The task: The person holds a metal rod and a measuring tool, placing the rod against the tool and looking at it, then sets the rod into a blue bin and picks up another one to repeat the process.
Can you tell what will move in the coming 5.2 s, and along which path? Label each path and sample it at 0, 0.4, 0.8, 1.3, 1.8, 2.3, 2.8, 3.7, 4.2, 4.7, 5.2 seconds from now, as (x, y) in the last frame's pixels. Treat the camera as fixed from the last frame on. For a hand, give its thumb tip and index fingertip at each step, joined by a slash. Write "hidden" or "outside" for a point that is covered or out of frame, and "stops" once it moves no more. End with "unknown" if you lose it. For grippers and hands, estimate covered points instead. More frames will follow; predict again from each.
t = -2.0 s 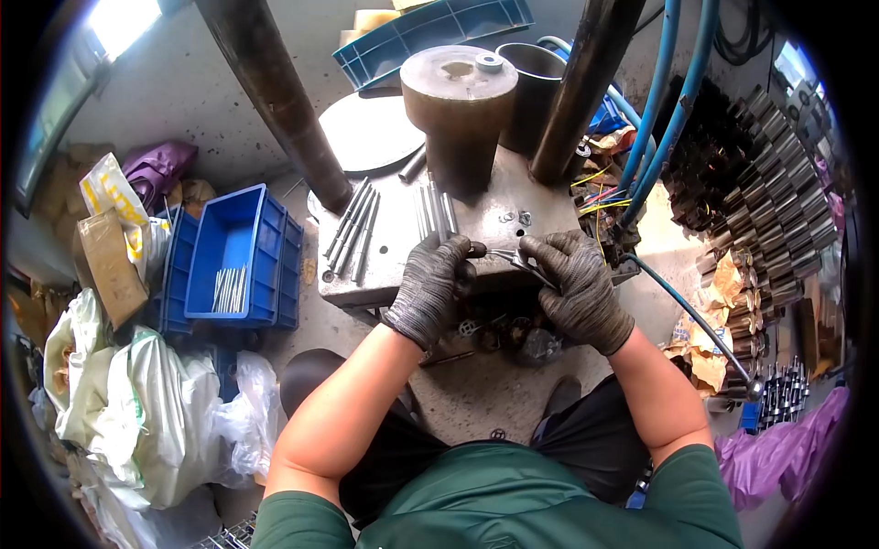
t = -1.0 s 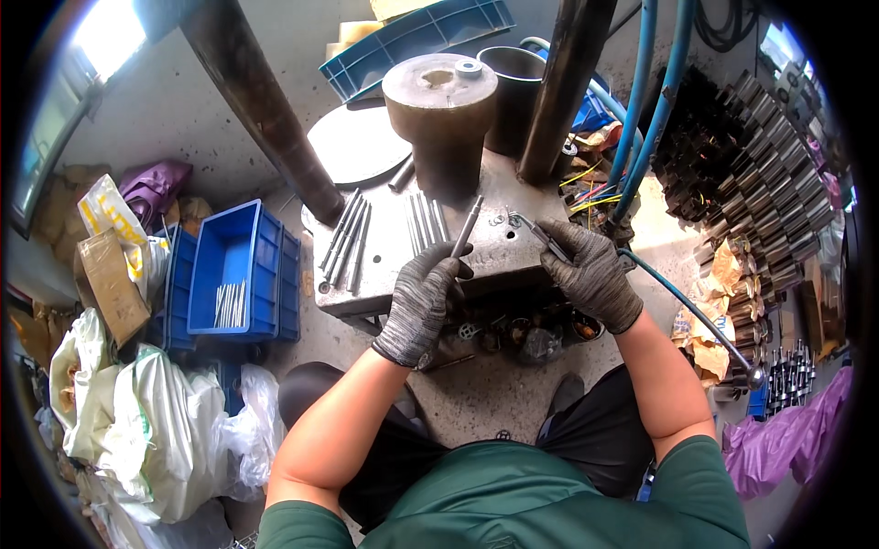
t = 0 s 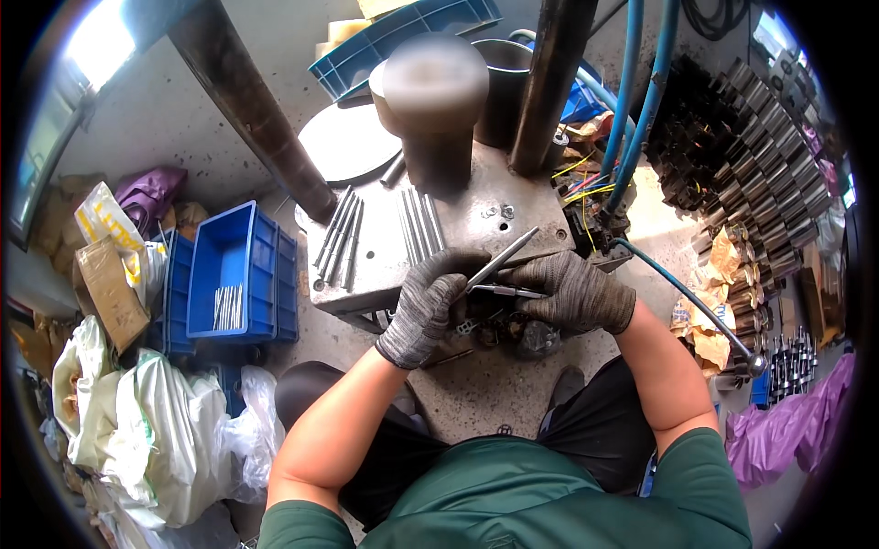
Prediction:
metal circlip pliers: (508, 291) (503, 290) (497, 287) (528, 257) (491, 243) (492, 278) (529, 215) (547, 229) (540, 230) (532, 225) (530, 225)
stepped steel rod: (492, 266) (484, 260) (471, 249) (437, 222) (433, 220) (414, 204) (420, 217) (488, 231) (500, 250) (507, 260) (521, 273)
left hand: (465, 278)/(482, 265) (455, 284)/(480, 259) (442, 269)/(468, 248) (430, 245)/(431, 216) (416, 235)/(446, 214) (390, 239)/(426, 253) (424, 237)/(442, 219) (504, 256)/(501, 252) (500, 267)/(498, 260) (497, 278)/(494, 266) (491, 276)/(501, 261)
right hand: (522, 306)/(496, 275) (514, 306)/(489, 278) (503, 313)/(482, 275) (540, 265)/(529, 245) (502, 246)/(497, 219) (502, 279)/(496, 256) (518, 230)/(527, 221) (516, 248)/(522, 240) (515, 257)/(520, 247) (511, 256)/(514, 246) (512, 255)/(510, 251)

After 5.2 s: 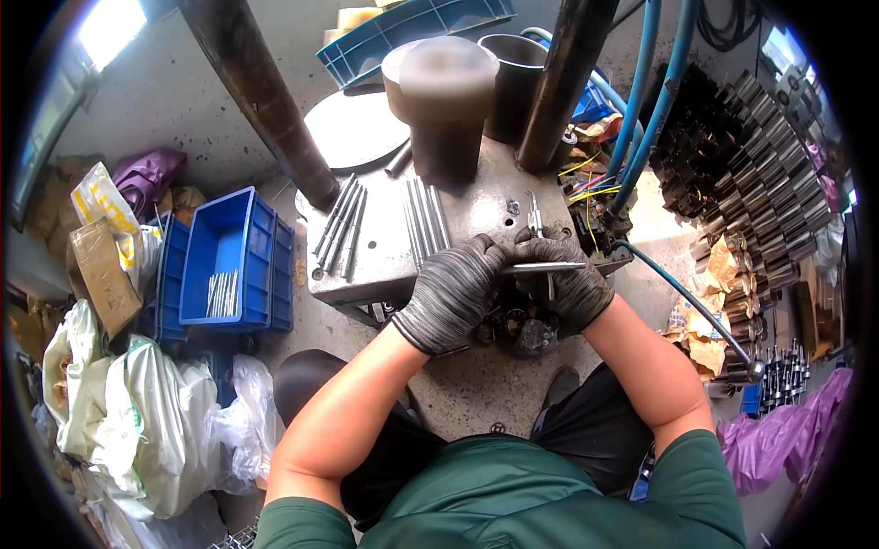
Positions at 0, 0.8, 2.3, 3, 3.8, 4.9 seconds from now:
metal circlip pliers: (536, 221) (565, 195) (513, 232) (540, 254) (511, 274) (486, 277)
stepped steel rod: (525, 269) (417, 214) (435, 217) (482, 254) (460, 267) hidden
left hand: (494, 271)/(505, 256) (452, 231)/(453, 233) (440, 232)/(452, 225) (460, 271)/(470, 241) (457, 250)/(480, 258) (385, 228)/(380, 209)
right hand: (516, 251)/(513, 246) (560, 222)/(548, 189) (537, 256)/(518, 220) (553, 277)/(532, 242) (523, 305)/(497, 259) (497, 278)/(492, 262)

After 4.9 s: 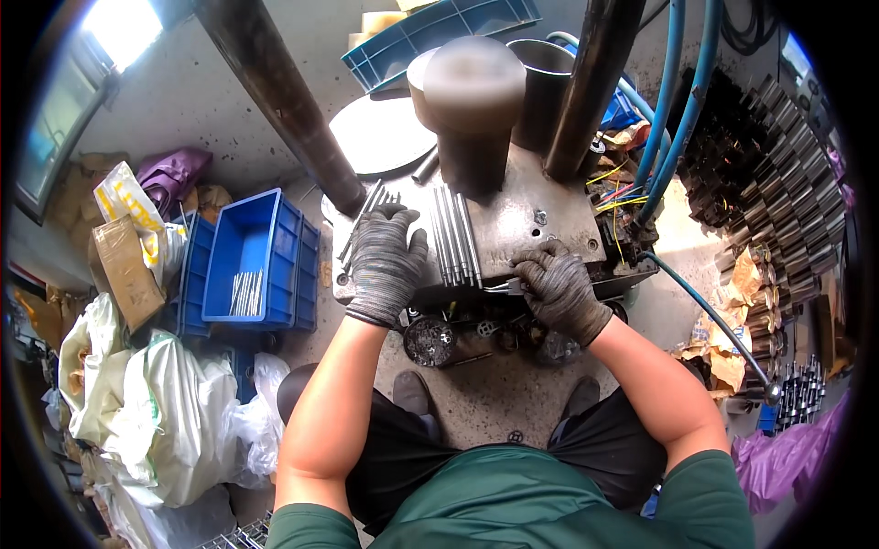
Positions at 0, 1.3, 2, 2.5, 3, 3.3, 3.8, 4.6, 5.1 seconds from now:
metal circlip pliers: (514, 287) (517, 271) (536, 259) (563, 245) (570, 235) (567, 241) (556, 245) (548, 284) (555, 278)
stepped steel rod: hidden hidden hidden (438, 239) (420, 214) (422, 208) (473, 240) (511, 268) (514, 265)
left hand: (414, 234)/(410, 215) (468, 256)/(469, 263) (454, 241)/(449, 237) (445, 237)/(428, 206) (424, 222)/(429, 197) (436, 223)/(431, 198) (470, 251)/(468, 238) (508, 285)/(509, 255) (495, 280)/(510, 257)
right hand: (525, 288)/(520, 272) (551, 289)/(526, 251) (563, 280)/(541, 243) (589, 268)/(570, 230) (595, 261)/(579, 221) (591, 267)/(574, 226) (584, 276)/(567, 232) (569, 303)/(546, 266) (572, 308)/(546, 268)

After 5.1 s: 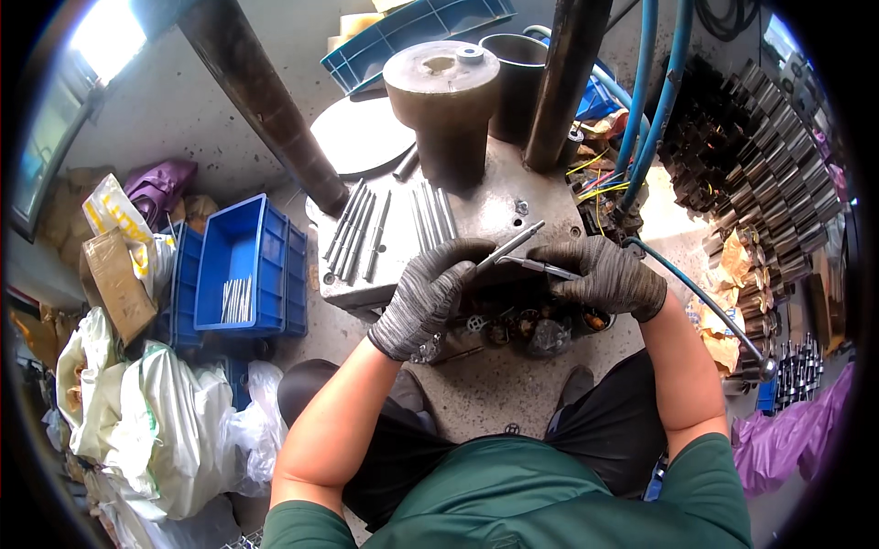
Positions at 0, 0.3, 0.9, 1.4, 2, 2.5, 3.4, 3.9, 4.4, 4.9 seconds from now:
metal circlip pliers: (538, 266) (518, 283) (519, 284) (511, 283) (541, 261) (569, 238) (562, 239) (552, 233) (542, 227) (544, 227)
stepped steel rod: (496, 255) (504, 254) (500, 252) (471, 231) (448, 228) (448, 228) (501, 244) (496, 245) (499, 245) (483, 236)
left hand: (477, 271)/(492, 248) (481, 263)/(494, 255) (473, 268)/(490, 249) (444, 245)/(470, 227) (437, 243)/(455, 216) (462, 251)/(469, 228) (521, 278)/(514, 272) (510, 268)/(510, 265) (503, 265)/(496, 263) (500, 255)/(497, 257)
right hand: (557, 295)/(529, 257) (538, 306)/(509, 273) (536, 306)/(509, 272) (523, 317)/(496, 280) (549, 266)/(544, 246) (550, 253)/(558, 249) (530, 271)/(529, 244) (525, 269)/(522, 224) (522, 258)/(513, 235) (522, 253)/(520, 241)

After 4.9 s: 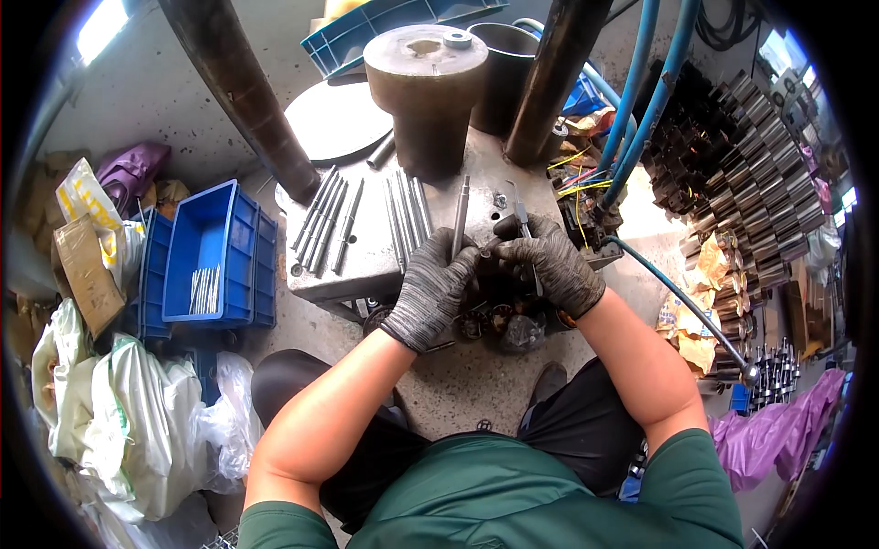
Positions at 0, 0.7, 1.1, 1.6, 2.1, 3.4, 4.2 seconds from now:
metal circlip pliers: (523, 222) (521, 229) (525, 212) (545, 179) (481, 243) (532, 245) (500, 270)
stepped steel rod: (459, 229) (487, 244) (471, 233) (411, 212) (408, 215) (463, 245) (447, 260)
left hand: (475, 249)/(473, 251) (481, 266)/(474, 261) (478, 260)/(476, 255) (447, 238)/(449, 242) (437, 235)/(439, 237) (447, 261)/(459, 235) (450, 250)/(469, 245)
right hand: (499, 248)/(497, 236) (495, 250)/(493, 239) (509, 237)/(506, 223) (531, 218)/(532, 177) (518, 256)/(490, 225) (537, 263)/(525, 229) (510, 301)/(485, 270)

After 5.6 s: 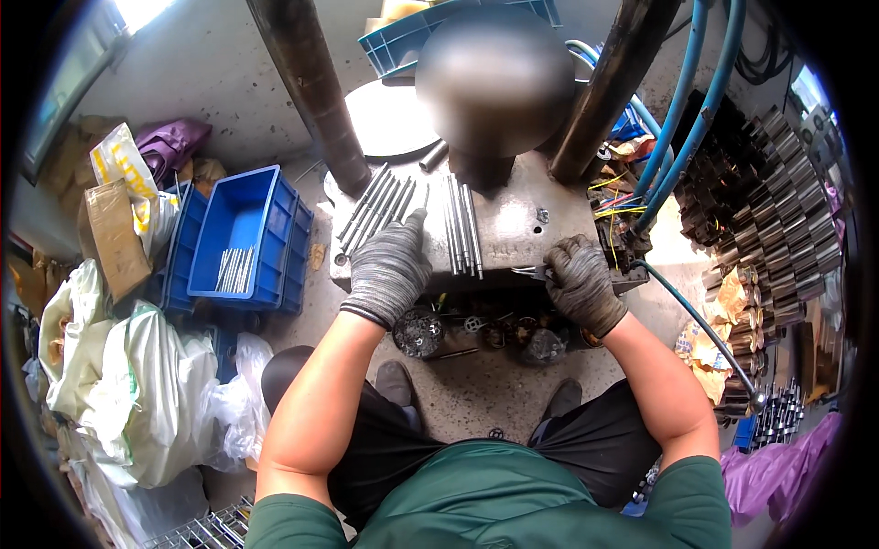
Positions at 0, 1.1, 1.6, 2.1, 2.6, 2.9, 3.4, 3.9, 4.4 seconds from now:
metal circlip pliers: (541, 273) (581, 245) (554, 246) (530, 261) (528, 261) (559, 238) (571, 254) (546, 278) (537, 283)
stepped steel rod: (419, 215) (396, 224) stops
stepped steel rod: hidden (502, 246) (505, 245) (454, 221) (460, 220) (483, 223) (500, 250) (517, 258) (523, 257)
left hand: (419, 244)/(417, 215) (520, 267)/(522, 256) (527, 269)/(528, 266) (482, 239)/(488, 244) (488, 245)/(485, 248) (476, 244)/(487, 237) (486, 265)/(491, 246) (503, 265)/(511, 253) (500, 264)/(514, 252)
right hand: (552, 276)/(551, 261) (554, 269)/(544, 233) (543, 270)/(530, 247) (554, 280)/(542, 241) (559, 279)/(540, 243) (571, 265)/(565, 230) (575, 278)/(567, 244) (560, 307)/(542, 273) (555, 313)/(531, 281)

